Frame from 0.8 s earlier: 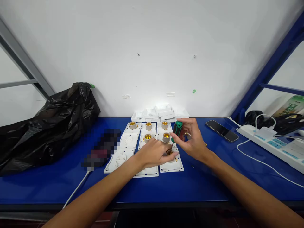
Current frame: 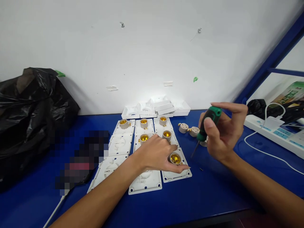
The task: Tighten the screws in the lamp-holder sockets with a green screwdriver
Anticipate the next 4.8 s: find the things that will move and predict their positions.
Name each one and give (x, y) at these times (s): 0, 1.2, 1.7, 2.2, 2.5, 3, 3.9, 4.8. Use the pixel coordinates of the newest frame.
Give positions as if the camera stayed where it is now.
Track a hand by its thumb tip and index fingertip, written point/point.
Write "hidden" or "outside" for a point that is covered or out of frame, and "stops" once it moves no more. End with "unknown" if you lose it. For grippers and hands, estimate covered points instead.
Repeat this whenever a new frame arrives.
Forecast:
green and black screwdriver: (205, 129) (202, 125) (203, 119) (205, 116) (206, 117) (209, 115) (209, 117) (197, 126)
small dark screw: (201, 169) (183, 153) (181, 143) (182, 144) (183, 142) (180, 135) stops
left hand: (188, 170)/(165, 158) (180, 140)/(168, 153) (180, 136)/(179, 144) (185, 148)/(182, 150) (185, 145)/(183, 146) (182, 138)/(180, 139) (183, 139)/(179, 140) (183, 140)/(179, 145)
right hand: (202, 121)/(212, 108) (203, 113)/(212, 105) (208, 109)/(217, 102) (212, 106)/(220, 102) (212, 106)/(222, 101) (213, 105)/(228, 103) (214, 111)/(231, 106) (197, 114)/(209, 111)

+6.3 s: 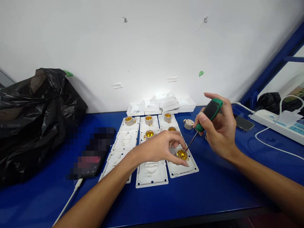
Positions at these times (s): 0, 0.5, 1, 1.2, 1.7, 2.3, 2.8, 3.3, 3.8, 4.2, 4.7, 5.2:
green and black screwdriver: (205, 120) (202, 125) (205, 121) (205, 122) (205, 122) (200, 128) (198, 130) (196, 132) (196, 131) (195, 133) (197, 134) (198, 130)
white plate with brass lamp socket: (182, 160) (184, 163) (184, 167) (184, 167) (186, 166) stops
small dark screw: (185, 151) (186, 157) (186, 157) (186, 157) (186, 157) hidden hidden hidden hidden hidden hidden hidden
left hand: (192, 169)/(187, 155) (193, 172)/(187, 156) (197, 179)/(179, 156) (196, 179)/(181, 157) (197, 180)/(181, 157) (199, 173)/(180, 158) (201, 173)/(184, 158) (201, 173)/(181, 159) (200, 173)/(181, 159) (200, 173)/(181, 159) stops
right hand: (195, 116)/(204, 95) (192, 123)/(198, 102) (199, 114)/(203, 97) (198, 114)/(203, 98) (198, 117)/(202, 99) (190, 126)/(193, 107) (187, 131)/(190, 111) (184, 135)/(187, 114) (185, 136)/(188, 114) (186, 139)/(185, 116) (188, 137)/(195, 115) (189, 132)/(199, 111)

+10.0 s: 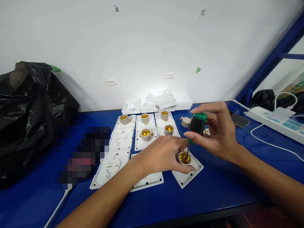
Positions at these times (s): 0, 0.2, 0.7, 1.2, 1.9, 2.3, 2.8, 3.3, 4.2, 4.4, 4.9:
green and black screwdriver: (194, 130) (191, 129) (194, 128) (194, 128) (191, 131) (195, 132) (191, 130) (192, 129) (198, 132) (192, 134) (185, 131)
right hand: (184, 134)/(191, 112) (186, 131)/(189, 112) (182, 130)/(192, 111) (190, 125)/(189, 112) (190, 132)/(189, 114) (189, 133)/(192, 114) (191, 128)/(186, 114) (189, 130)/(188, 113) (187, 131)/(195, 117) (187, 137)/(187, 120) (186, 135)/(177, 115)

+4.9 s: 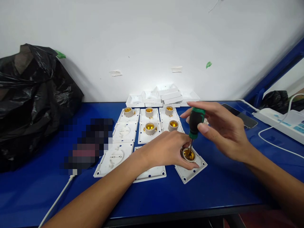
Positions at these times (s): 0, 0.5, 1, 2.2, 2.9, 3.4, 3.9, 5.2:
green and black screwdriver: (195, 125) (202, 127) (199, 126) (199, 132) (202, 130) (210, 125) (212, 128) (210, 128)
left hand: (201, 169)/(184, 153) (202, 169)/(183, 152) (201, 170)/(182, 152) (201, 168)/(185, 153) (202, 169)/(185, 152) (201, 171)/(190, 152) (196, 170)/(205, 158) (199, 171)/(192, 156)
right hand: (194, 130)/(188, 108) (197, 126)/(199, 110) (203, 126)/(191, 108) (191, 145)/(191, 115) (204, 132)/(201, 114) (206, 119)/(211, 108) (208, 126)/(215, 108) (207, 128)/(213, 112)

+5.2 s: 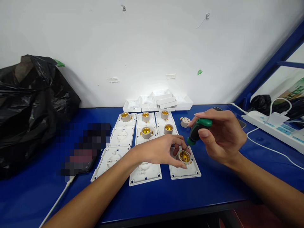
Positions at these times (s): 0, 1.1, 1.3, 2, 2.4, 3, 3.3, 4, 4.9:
green and black screwdriver: (197, 132) (194, 134) (194, 131) (193, 133) (197, 137) (192, 133) (195, 135) (192, 133) (190, 131)
right hand: (195, 132)/(199, 118) (185, 138)/(187, 116) (186, 134)/(191, 110) (185, 137)/(194, 118) (185, 140)/(191, 123) (195, 132)/(191, 111) (188, 137)/(189, 121) (196, 135)/(192, 121) (193, 134)/(190, 117)

